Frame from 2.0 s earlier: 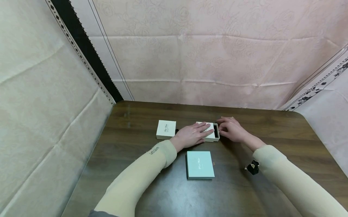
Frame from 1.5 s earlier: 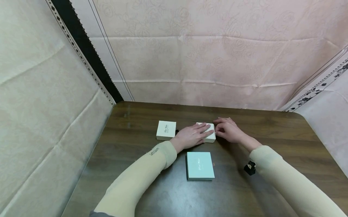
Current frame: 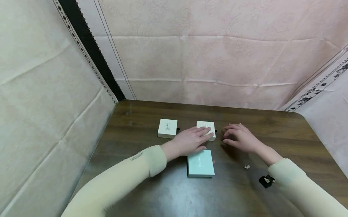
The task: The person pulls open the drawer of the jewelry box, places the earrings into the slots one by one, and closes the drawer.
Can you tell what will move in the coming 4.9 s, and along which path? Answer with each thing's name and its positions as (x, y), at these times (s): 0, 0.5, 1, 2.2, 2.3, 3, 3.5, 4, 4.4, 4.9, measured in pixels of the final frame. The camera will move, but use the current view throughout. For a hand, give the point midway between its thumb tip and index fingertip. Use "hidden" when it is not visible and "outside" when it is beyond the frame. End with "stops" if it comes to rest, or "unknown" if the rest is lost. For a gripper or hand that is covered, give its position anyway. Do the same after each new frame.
mint jewelry box with drawer: (201, 163) (201, 163) hidden (212, 160) (214, 159) (223, 156) (229, 152) (234, 148) (236, 144) (237, 140)
left hand: (209, 142) (209, 162) unknown
right hand: (223, 140) (225, 149) (226, 157) (241, 162) (244, 162) (253, 161) (254, 159) (256, 156) (256, 153) (255, 147)

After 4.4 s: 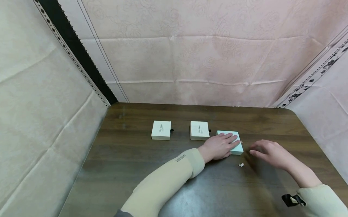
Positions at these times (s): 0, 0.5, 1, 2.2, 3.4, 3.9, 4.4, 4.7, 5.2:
mint jewelry box with drawer: (230, 143) (231, 139) (230, 136) (232, 134) (233, 134) (234, 134) (237, 134) stops
left hand: (234, 147) (235, 143) (235, 140) unknown
right hand: (249, 151) (248, 145) (246, 139) (241, 132) (244, 134) (247, 134) (252, 135) stops

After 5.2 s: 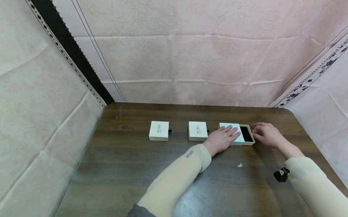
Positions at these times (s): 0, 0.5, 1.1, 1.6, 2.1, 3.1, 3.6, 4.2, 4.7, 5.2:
small silver earring: (239, 166) (239, 166) (239, 166) (239, 166) (238, 165) hidden hidden hidden (247, 148) (250, 137)
right hand: (252, 135) (254, 141) (243, 157) (241, 165) (236, 164) (237, 165) (238, 165) (240, 159) (247, 148) (251, 137)

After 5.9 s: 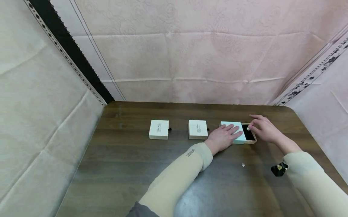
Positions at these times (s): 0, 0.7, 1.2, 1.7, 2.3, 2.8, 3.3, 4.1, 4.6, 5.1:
right hand: (248, 128) (246, 129) (245, 129) (245, 130) (246, 130) (249, 134) (249, 145) (244, 157) (241, 161) (240, 164)

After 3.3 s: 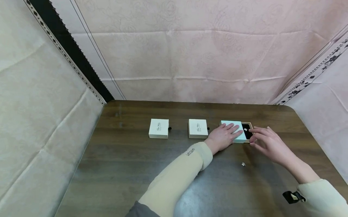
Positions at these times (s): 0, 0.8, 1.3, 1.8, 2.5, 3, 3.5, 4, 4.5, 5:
right hand: (250, 144) (245, 157) (241, 161) (241, 163) (240, 164) (240, 165) (244, 156) (250, 147) (247, 152) (247, 163)

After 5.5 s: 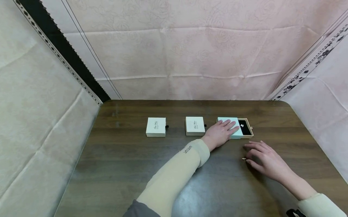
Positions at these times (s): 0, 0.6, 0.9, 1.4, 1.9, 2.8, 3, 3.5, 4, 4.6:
small silver earring: (244, 159) (243, 158) (243, 154) (244, 148) (245, 141) (247, 130) stops
right hand: (244, 160) (243, 161) (241, 159) (239, 154) (245, 142) (245, 129) stops

